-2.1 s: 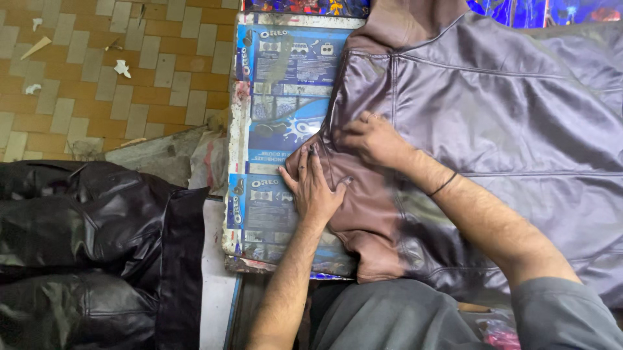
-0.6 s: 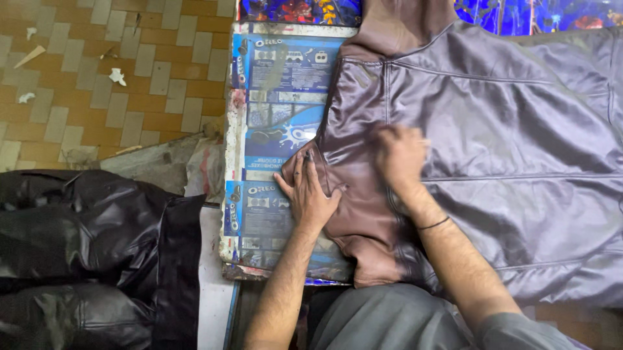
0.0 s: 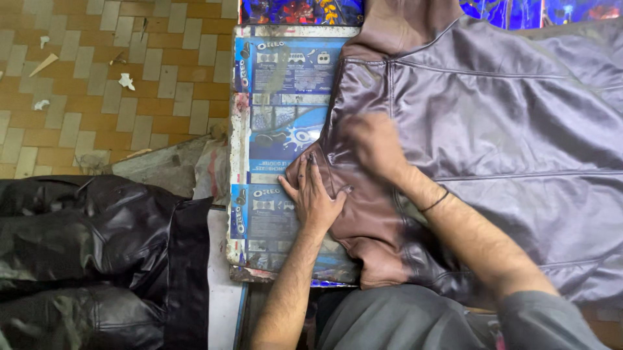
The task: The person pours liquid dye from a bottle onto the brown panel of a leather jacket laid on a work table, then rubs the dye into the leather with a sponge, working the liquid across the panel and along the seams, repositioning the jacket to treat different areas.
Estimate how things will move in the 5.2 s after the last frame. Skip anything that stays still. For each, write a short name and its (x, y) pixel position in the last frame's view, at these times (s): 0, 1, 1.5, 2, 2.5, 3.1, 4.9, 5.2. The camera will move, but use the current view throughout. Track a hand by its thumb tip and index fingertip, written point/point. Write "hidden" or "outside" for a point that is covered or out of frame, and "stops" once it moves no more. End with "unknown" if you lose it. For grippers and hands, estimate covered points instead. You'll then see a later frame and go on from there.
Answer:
brown leather jacket: (485, 156) (459, 154) (465, 157) (480, 155) (479, 156) (480, 153) (474, 153) (470, 152)
dark dye-stained sponge: (350, 131) (319, 138) (361, 93) (368, 131) (360, 74) (404, 127) hidden outside
left hand: (348, 190)/(311, 158) (308, 164)/(304, 171) (308, 165)/(303, 171) (306, 167)/(303, 171) (304, 167)/(300, 172) (301, 161)/(296, 163) (383, 210)/(363, 194) (393, 224)/(377, 209)
right hand: (360, 136)/(347, 130) (337, 126)/(322, 128) (366, 118)/(347, 109) (383, 132)/(369, 125) (377, 81)/(361, 72) (400, 148)/(392, 138) unknown

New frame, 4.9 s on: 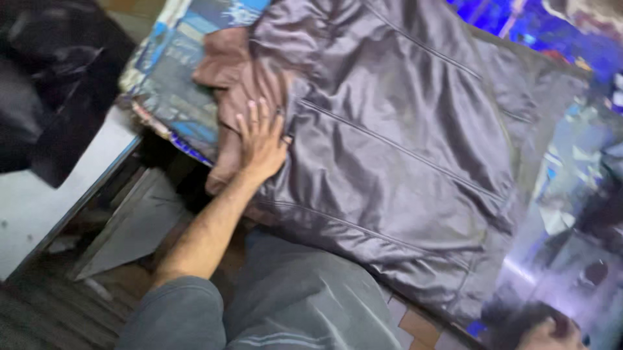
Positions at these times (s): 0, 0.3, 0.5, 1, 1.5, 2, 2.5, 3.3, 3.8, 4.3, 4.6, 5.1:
brown leather jacket: (389, 131) (380, 120) (378, 121) (370, 116) (363, 108) (364, 104) (366, 106) (365, 103) (368, 103) (367, 106) (356, 101) (354, 101)
dark dye-stained sponge: hidden (513, 265) (395, 203) (288, 86) (302, 70) (274, 92) (282, 65) (261, 49) (264, 76) (255, 83) (244, 89) (231, 107)
left hand: (289, 139)/(279, 114) (287, 151)/(281, 130) (235, 112)/(211, 92) (236, 58)/(227, 49) (235, 67)/(235, 66) (243, 61)/(255, 60) (237, 55)/(252, 56) (235, 54)/(251, 53) (235, 55)/(251, 55) (234, 91)/(228, 67) (230, 85)/(228, 63) (242, 77)/(246, 65)

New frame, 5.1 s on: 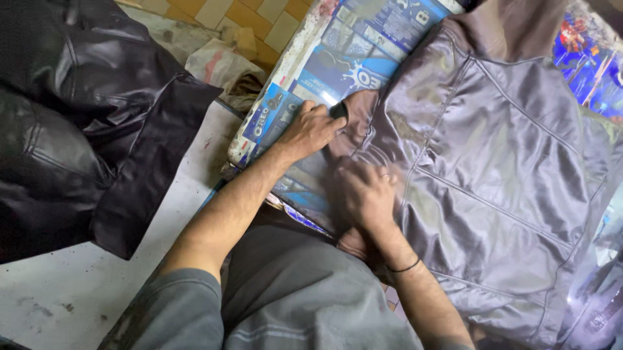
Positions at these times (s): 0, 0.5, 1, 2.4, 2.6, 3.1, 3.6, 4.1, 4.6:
dark dye-stained sponge: (349, 175) (357, 182) (368, 177) (353, 173) (396, 174) (381, 174) (379, 188) (424, 173) (373, 146)
left hand: (336, 130)/(344, 120) (339, 131)/(344, 121) (338, 133)/(339, 116) (344, 223)/(329, 230) (337, 211)/(324, 208) (313, 129)/(315, 126) (310, 130)/(311, 132) stops
right hand: (352, 184)/(346, 172) (356, 189)/(354, 175) (367, 183)/(363, 169) (362, 187)/(353, 169) (396, 184)/(395, 170) (383, 184)/(378, 170) (368, 198)/(368, 184) (403, 183)/(404, 171) (372, 159)/(367, 145)

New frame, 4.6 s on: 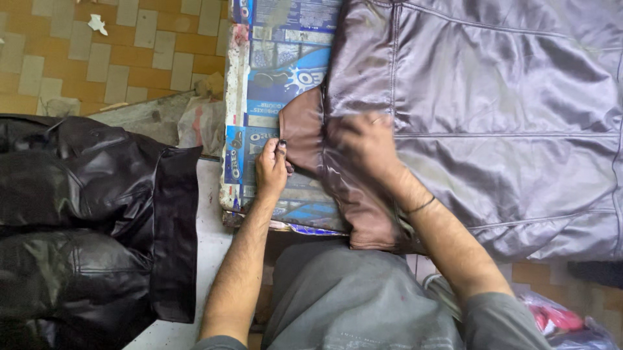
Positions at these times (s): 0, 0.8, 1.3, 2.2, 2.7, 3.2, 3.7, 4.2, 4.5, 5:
brown leather jacket: (472, 112) (465, 118) (470, 119) (473, 112) (488, 106) (485, 110) (460, 110) stops
dark dye-stained sponge: (341, 131) (338, 115) (395, 99) (364, 39) (496, 55) outside outside outside outside outside
left hand: (283, 144)/(286, 146) (277, 146)/(280, 148) (273, 149)/(276, 150) (271, 141)/(268, 144) (275, 129)/(268, 134) (266, 128)/(255, 125) (291, 172)/(275, 164) (335, 173)/(324, 164) (293, 174)/(281, 164) (272, 132)/(256, 125)
right hand: (347, 143)/(333, 133) (355, 124)/(342, 115) (401, 114)/(387, 104) (370, 54)/(355, 42) (491, 71)/(504, 52) outside outside outside outside outside

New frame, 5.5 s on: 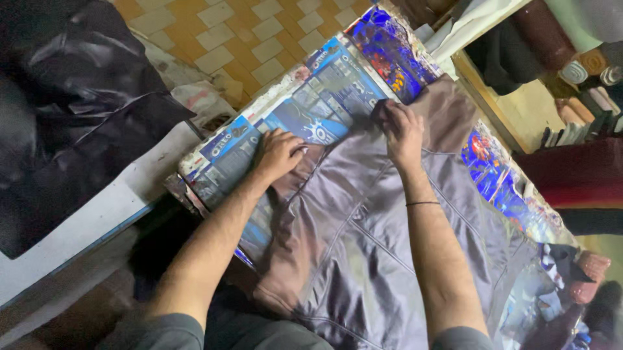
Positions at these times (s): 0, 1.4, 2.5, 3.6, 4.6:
brown leather jacket: (399, 228) (403, 231) (401, 246) stops
dark dye-stained sponge: (386, 114) (377, 166) (390, 165) (364, 183) (336, 186)
left hand: (309, 148)/(306, 140) (301, 157)/(296, 155) (297, 160)/(292, 158) stops
right hand: (385, 132)/(381, 115) (381, 172)/(374, 158) (395, 169)/(386, 158) (373, 189)/(367, 173) (338, 199)/(332, 182)

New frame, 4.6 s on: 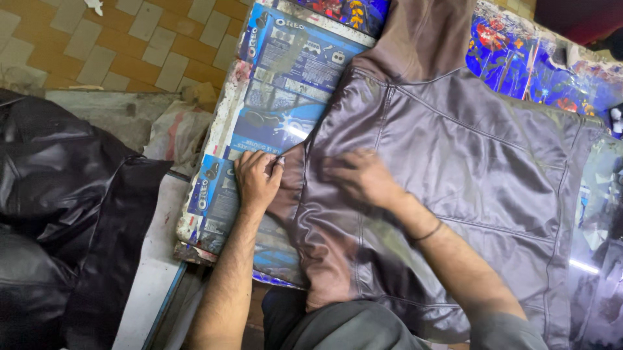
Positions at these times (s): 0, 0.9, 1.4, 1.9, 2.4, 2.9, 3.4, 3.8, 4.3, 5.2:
dark dye-stained sponge: (336, 169) (397, 101) (394, 113) (376, 94) (367, 180) (332, 174) (330, 210) (366, 189) (364, 176) (417, 158)
left hand: (282, 161)/(275, 162) (280, 161)/(275, 159) (279, 161)/(274, 157) (279, 160)/(272, 154) (273, 186)/(249, 169) (320, 272)/(285, 242) (318, 278)/(286, 249) (309, 266)/(287, 244) (306, 267)/(284, 246) (292, 256)/(277, 239)
right hand: (344, 181)/(330, 167) (392, 121)/(385, 109) (389, 127)/(381, 116) (377, 105)/(371, 94) (368, 195)/(357, 179) (333, 193)/(320, 181) (345, 215)/(322, 207) (360, 205)/(350, 191) (365, 190)/(356, 177) (414, 168)/(413, 158)

